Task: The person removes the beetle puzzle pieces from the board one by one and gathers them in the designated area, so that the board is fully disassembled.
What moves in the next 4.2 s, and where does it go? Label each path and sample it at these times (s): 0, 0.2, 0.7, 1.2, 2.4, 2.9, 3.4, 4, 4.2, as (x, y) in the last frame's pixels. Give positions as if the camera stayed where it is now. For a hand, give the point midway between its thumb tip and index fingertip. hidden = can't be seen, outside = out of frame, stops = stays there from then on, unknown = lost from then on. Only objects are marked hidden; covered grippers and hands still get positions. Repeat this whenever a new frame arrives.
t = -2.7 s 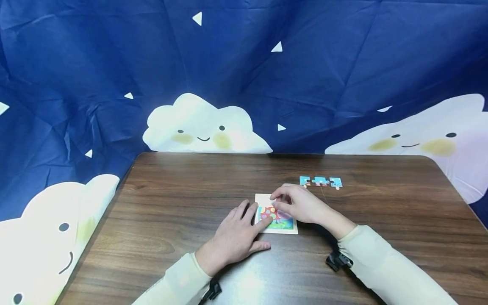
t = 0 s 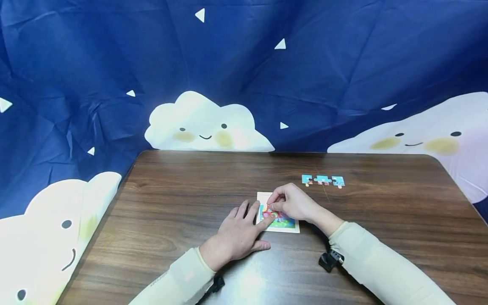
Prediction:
blue and red edge puzzle piece: (266, 208) (265, 209) (266, 208) (267, 201) (297, 196) (304, 194) stops
right hand: (276, 207) (276, 206) (276, 204) (277, 200) (306, 194) (313, 192) stops

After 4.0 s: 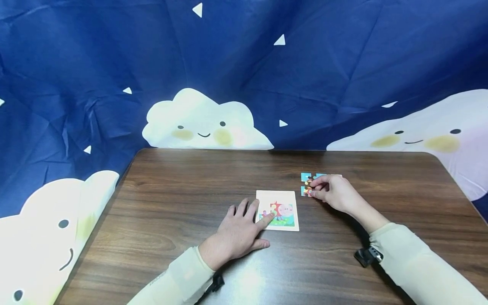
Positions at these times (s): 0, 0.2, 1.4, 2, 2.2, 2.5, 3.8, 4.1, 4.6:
left hand: (278, 229) (278, 229) (286, 229) (291, 227) stops
right hand: (316, 190) (314, 192) (306, 193) (292, 197) (288, 198) (285, 200) stops

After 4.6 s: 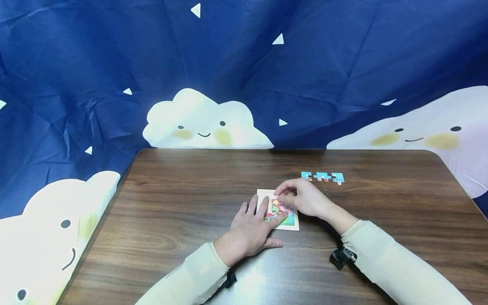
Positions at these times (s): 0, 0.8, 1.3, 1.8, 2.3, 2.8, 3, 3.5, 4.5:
red spotted puzzle piece with tabs: (277, 204) (291, 200) (299, 198) (307, 196) (313, 194) (319, 194) (322, 193) stops
right hand: (284, 198) (297, 192) (306, 190) (313, 188) (320, 187) (326, 186) (327, 186) (329, 184) (329, 193)

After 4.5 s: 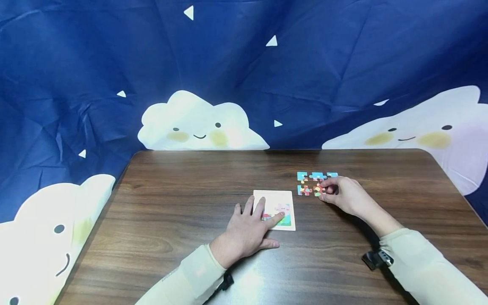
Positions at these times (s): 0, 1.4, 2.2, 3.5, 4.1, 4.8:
right hand: (325, 193) (317, 193) (290, 205) stops

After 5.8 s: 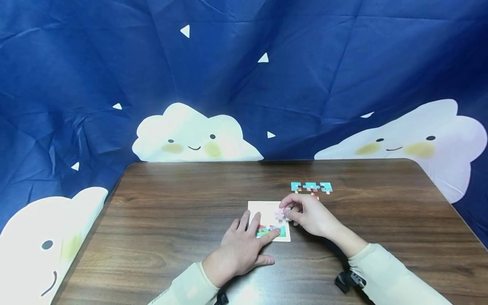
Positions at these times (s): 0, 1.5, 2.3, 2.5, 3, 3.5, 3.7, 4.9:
pink edge puzzle piece: (282, 214) (324, 203) (328, 201) stops
right hand: (288, 211) (328, 200) (334, 196) (334, 196) (336, 202) (337, 201) (337, 201) (289, 211)

